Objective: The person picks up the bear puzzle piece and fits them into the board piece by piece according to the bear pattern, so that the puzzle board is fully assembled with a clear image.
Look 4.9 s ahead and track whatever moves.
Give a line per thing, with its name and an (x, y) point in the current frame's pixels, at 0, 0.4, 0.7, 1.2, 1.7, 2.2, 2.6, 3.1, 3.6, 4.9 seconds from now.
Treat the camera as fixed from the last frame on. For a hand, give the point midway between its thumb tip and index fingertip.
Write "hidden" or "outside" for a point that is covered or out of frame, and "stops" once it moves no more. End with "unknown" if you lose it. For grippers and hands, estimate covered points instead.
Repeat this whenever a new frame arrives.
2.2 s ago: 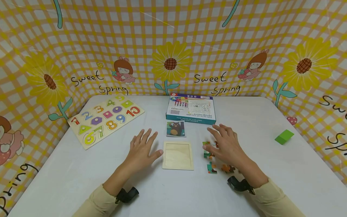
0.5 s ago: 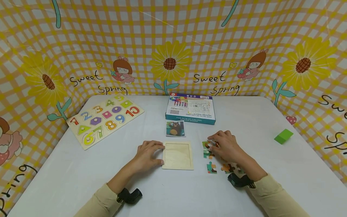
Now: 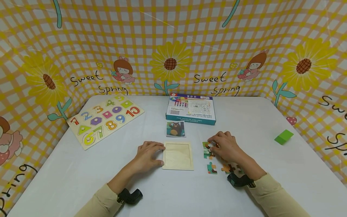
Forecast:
green corner puzzle piece: (207, 145) (206, 145) (206, 145) (205, 144) (199, 145) (188, 146) (180, 147) (174, 148) (170, 148) (169, 147)
right hand: (218, 144) (218, 145) (218, 145) (217, 144) (211, 144) (200, 145) (193, 146) (186, 147) (182, 148) (181, 147)

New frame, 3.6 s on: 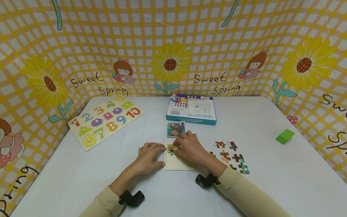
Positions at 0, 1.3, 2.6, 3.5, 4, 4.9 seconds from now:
right hand: (183, 148) (182, 147) (222, 140) (231, 143) stops

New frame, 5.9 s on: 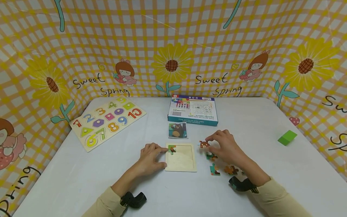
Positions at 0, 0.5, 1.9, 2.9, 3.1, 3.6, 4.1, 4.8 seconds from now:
brown bear face puzzle piece: (204, 145) (192, 147) (180, 148) stops
left hand: (176, 156) (176, 156) (177, 156) (180, 149) (184, 148) stops
right hand: (215, 144) (203, 147) (190, 148) stops

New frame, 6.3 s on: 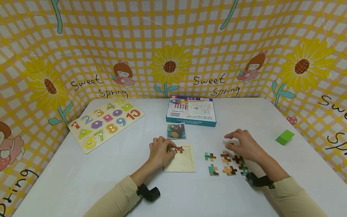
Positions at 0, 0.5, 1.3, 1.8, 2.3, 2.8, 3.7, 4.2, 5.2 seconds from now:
purple and brown corner puzzle piece: (232, 145) (232, 145) (232, 147) (232, 147) (232, 145) (223, 145) (198, 149) (191, 149) (187, 149)
right hand: (233, 142) (243, 144) (242, 146) (243, 146) (242, 144) (234, 145) (209, 149) (202, 149) (199, 149)

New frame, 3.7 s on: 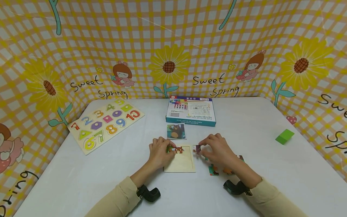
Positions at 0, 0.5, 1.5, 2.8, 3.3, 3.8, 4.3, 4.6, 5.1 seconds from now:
purple and brown corner puzzle piece: (197, 149) (191, 149) (187, 150) stops
left hand: (185, 149) (184, 149) (184, 149) (192, 148) (192, 149) (191, 148) (182, 150) (178, 153) (176, 156)
right hand: (209, 149) (202, 149) (198, 149) (197, 149) unknown

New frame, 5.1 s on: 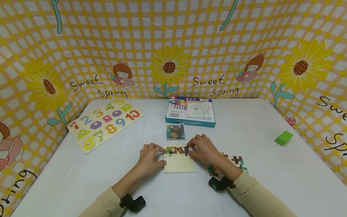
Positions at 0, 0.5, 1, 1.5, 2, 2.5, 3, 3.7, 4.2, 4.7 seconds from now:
teal edge puzzle piece: hidden hidden (207, 158) (207, 158) (209, 157) (209, 157) (206, 157) (187, 158) (177, 157) (171, 158)
right hand: (197, 149) (198, 148) (209, 150) (216, 154) (218, 157) (219, 157) (216, 156) (198, 155) (188, 155) (182, 156)

